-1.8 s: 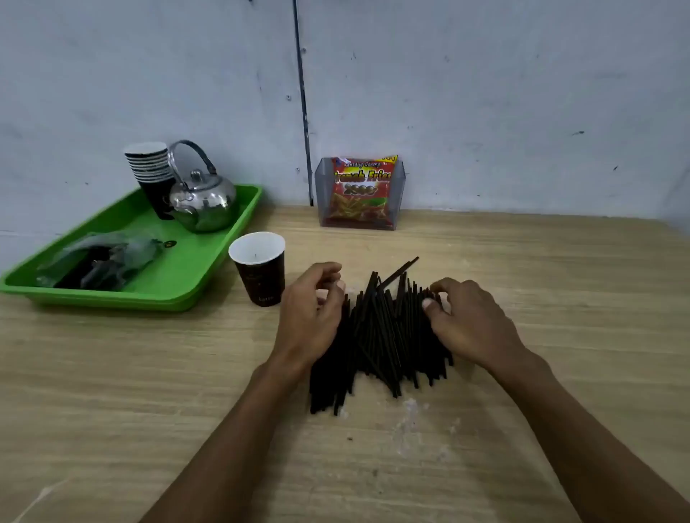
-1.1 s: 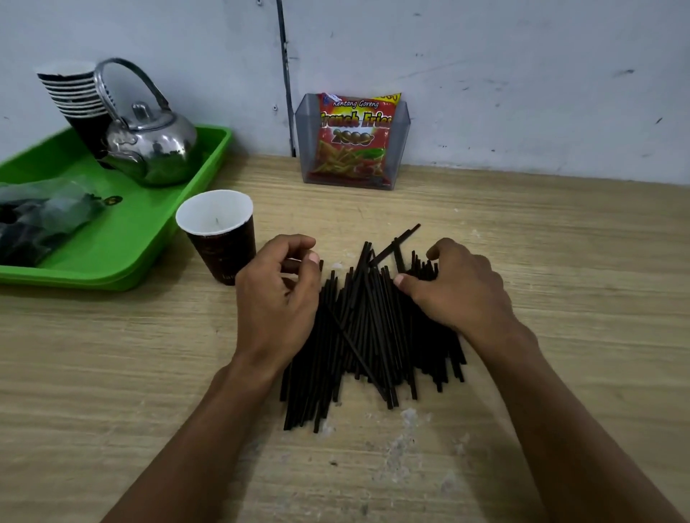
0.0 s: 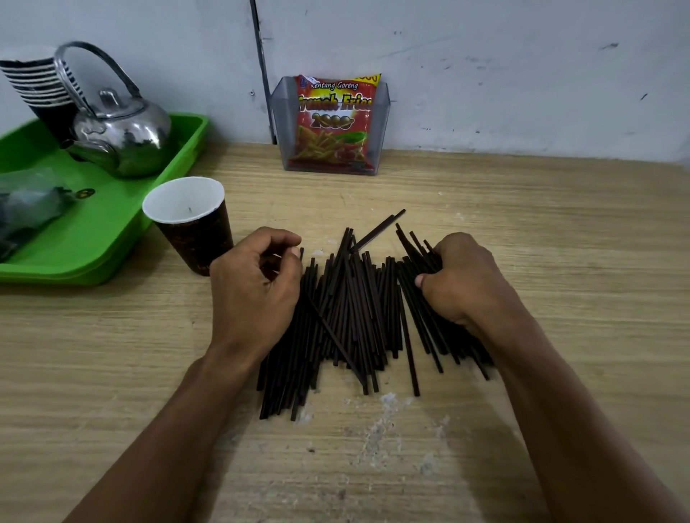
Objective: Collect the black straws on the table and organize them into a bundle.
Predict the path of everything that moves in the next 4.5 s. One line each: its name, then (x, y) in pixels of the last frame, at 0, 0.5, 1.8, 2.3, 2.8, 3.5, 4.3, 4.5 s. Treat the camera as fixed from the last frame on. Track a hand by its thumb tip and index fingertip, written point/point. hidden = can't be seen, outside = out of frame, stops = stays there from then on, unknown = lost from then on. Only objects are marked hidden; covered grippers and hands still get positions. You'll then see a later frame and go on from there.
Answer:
bundle of black straws: (444, 304) (467, 278) (497, 240) (485, 239) (487, 237) (468, 283) (437, 309) (437, 308)
left hand: (292, 245)/(301, 235) (291, 245)/(301, 235) (298, 248)/(308, 237) (515, 181)/(507, 105) (537, 185)/(522, 138) (360, 224)/(364, 235) (330, 228)/(345, 231) (322, 222)/(338, 223)
right hand: (425, 284)/(424, 269) (438, 250)/(437, 241) (469, 198)/(486, 244) (459, 221)/(464, 254) (466, 205)/(455, 237) (403, 312)/(454, 277) (429, 303)/(437, 281) (435, 294)/(432, 279)

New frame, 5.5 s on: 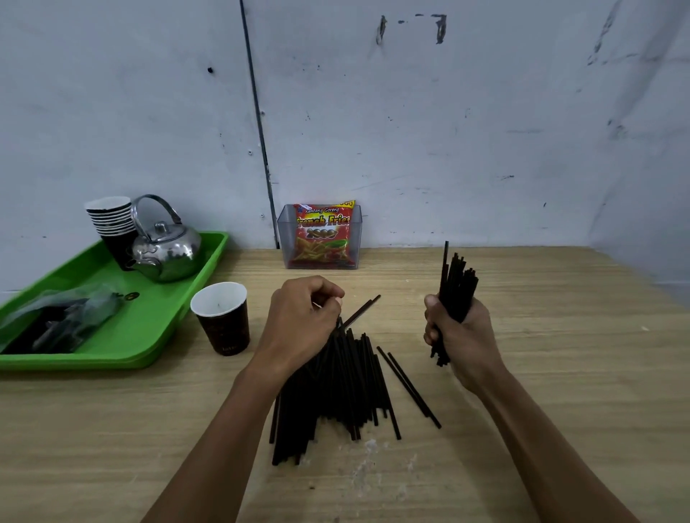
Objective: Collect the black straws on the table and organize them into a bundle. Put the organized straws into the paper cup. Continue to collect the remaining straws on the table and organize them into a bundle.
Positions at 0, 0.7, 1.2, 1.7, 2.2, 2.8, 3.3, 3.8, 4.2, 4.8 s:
bundle of black straws: (452, 310) (438, 328) (430, 331) (448, 322) (313, 267) (244, 275) (236, 291) (230, 289) (229, 298) (229, 298)
left hand: (333, 298)/(346, 295) (439, 315)/(461, 249) (421, 317)/(459, 266) (307, 284)/(320, 234) (215, 301)/(176, 275) (243, 328)/(214, 294) (240, 327)/(213, 294) (243, 328)/(213, 296) (236, 326)/(192, 286) (244, 334)/(240, 343)
right hand: (427, 298)/(433, 310) (416, 323)/(422, 334) (415, 313)/(418, 327) (427, 299)/(427, 330) (277, 245)/(274, 271) (207, 267)/(213, 282) (187, 296)/(208, 282) (190, 285)/(212, 246) (286, 268)/(288, 247) (405, 334)/(398, 325)

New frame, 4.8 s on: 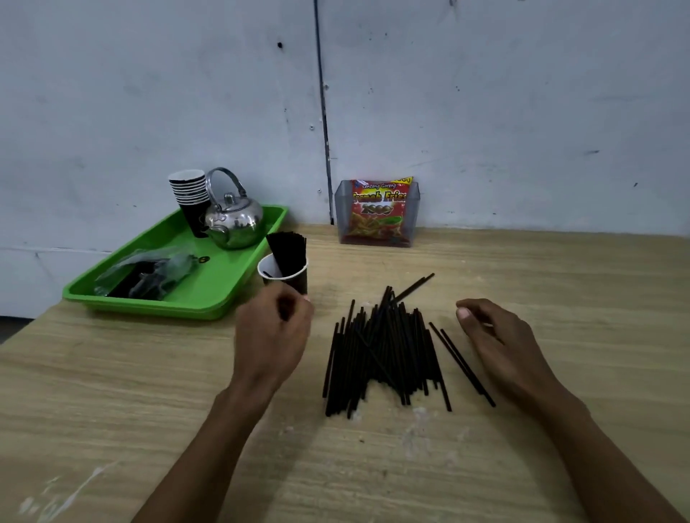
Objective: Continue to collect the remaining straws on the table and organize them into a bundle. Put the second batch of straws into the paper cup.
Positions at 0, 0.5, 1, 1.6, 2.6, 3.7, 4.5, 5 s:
bundle of black straws: (346, 364) (354, 371) (362, 355) (352, 338) (325, 291) (292, 307) (289, 313) (292, 316)
left hand: (303, 295)/(300, 303) (410, 328)/(363, 327) (396, 332)/(368, 320) (374, 310)/(374, 315) (356, 268)/(342, 288) (313, 303)/(299, 329) (294, 298)/(311, 281) unknown
right hand: (462, 311)/(453, 302) (458, 325)/(448, 316) (454, 327)/(446, 317) (455, 325)/(446, 317) (457, 327)/(444, 321) (244, 215)/(260, 165) (239, 304)/(248, 251) (243, 327)/(260, 260)

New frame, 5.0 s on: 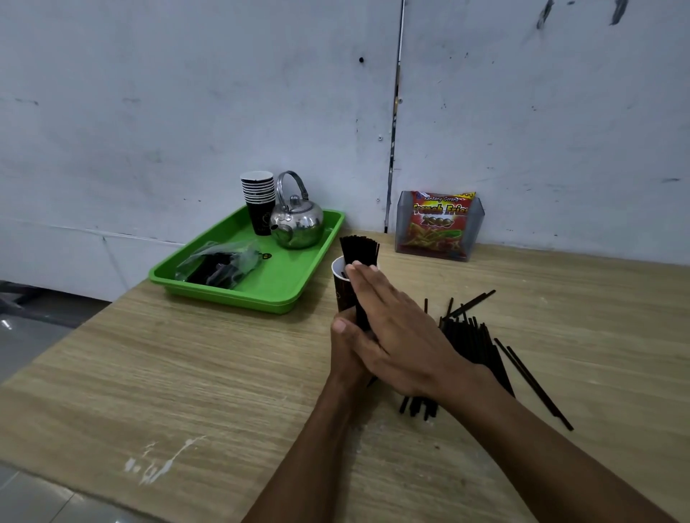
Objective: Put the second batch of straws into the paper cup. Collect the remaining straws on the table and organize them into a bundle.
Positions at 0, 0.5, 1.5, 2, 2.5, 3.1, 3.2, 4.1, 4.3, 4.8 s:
bundle of black straws: (363, 317) (365, 320) (302, 230) (335, 259) (341, 260) (342, 267) stops
right hand: (337, 321)/(349, 260) (346, 324)/(359, 263) (360, 300)/(394, 248) (346, 310)/(378, 258) (357, 314)/(387, 254) (390, 295)/(419, 240) (413, 292)/(441, 239) (505, 340)/(514, 351) (477, 335)/(500, 344) (474, 349)/(494, 348)

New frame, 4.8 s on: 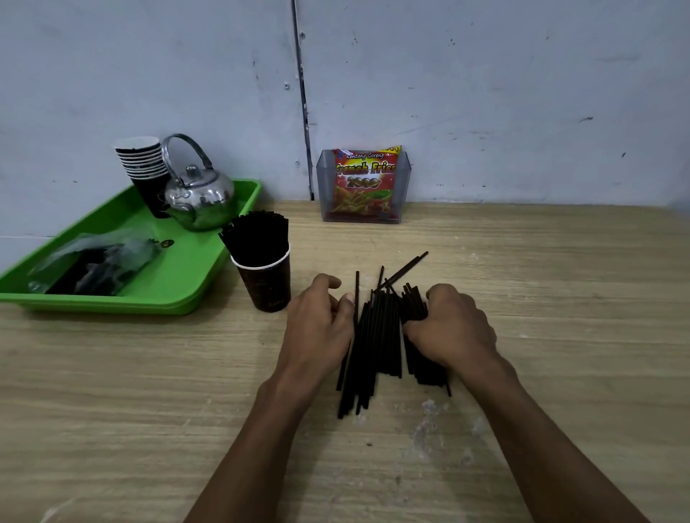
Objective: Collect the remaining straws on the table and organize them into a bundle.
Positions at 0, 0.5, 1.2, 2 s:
bundle of black straws: (425, 338) (429, 339) (440, 335) (476, 303)
left hand: (349, 285)/(343, 272) (349, 291)/(349, 276) (345, 298)/(350, 291) (335, 300)/(352, 294)
right hand: (407, 323)/(426, 319) (421, 334)/(427, 311) (423, 349)/(428, 317) (453, 285)/(454, 278)

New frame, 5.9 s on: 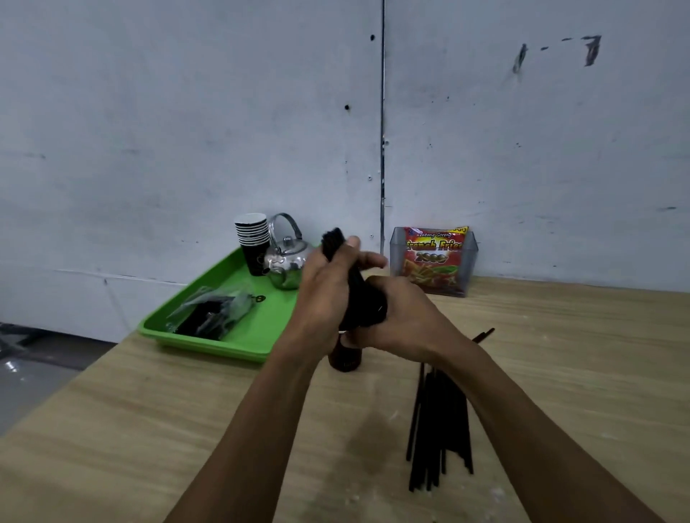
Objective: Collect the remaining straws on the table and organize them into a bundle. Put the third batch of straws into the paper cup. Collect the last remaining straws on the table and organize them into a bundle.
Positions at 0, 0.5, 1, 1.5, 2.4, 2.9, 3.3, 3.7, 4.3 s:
bundle of black straws: (351, 278) (316, 272) (331, 304) (332, 305) (337, 315) stops
bundle of black straws: (439, 423) (439, 423) (439, 423) (439, 423) (439, 423) (439, 423) (439, 423) (443, 423) (466, 430)
left hand: (356, 238)/(370, 251) (321, 244)/(340, 245) (355, 289)/(336, 266) (324, 275)/(335, 277) (365, 276)/(355, 251) (363, 252)/(360, 228) (417, 295)/(421, 294) (425, 367)/(425, 369) (404, 357)/(417, 356)
right hand: (342, 331)/(345, 300) (326, 359)/(368, 288) (328, 348)/(353, 298) (327, 350)/(353, 300) (329, 347)/(351, 303) (357, 354)/(379, 291) (467, 369)/(475, 340) (506, 424)/(506, 406) (443, 394)/(475, 385)

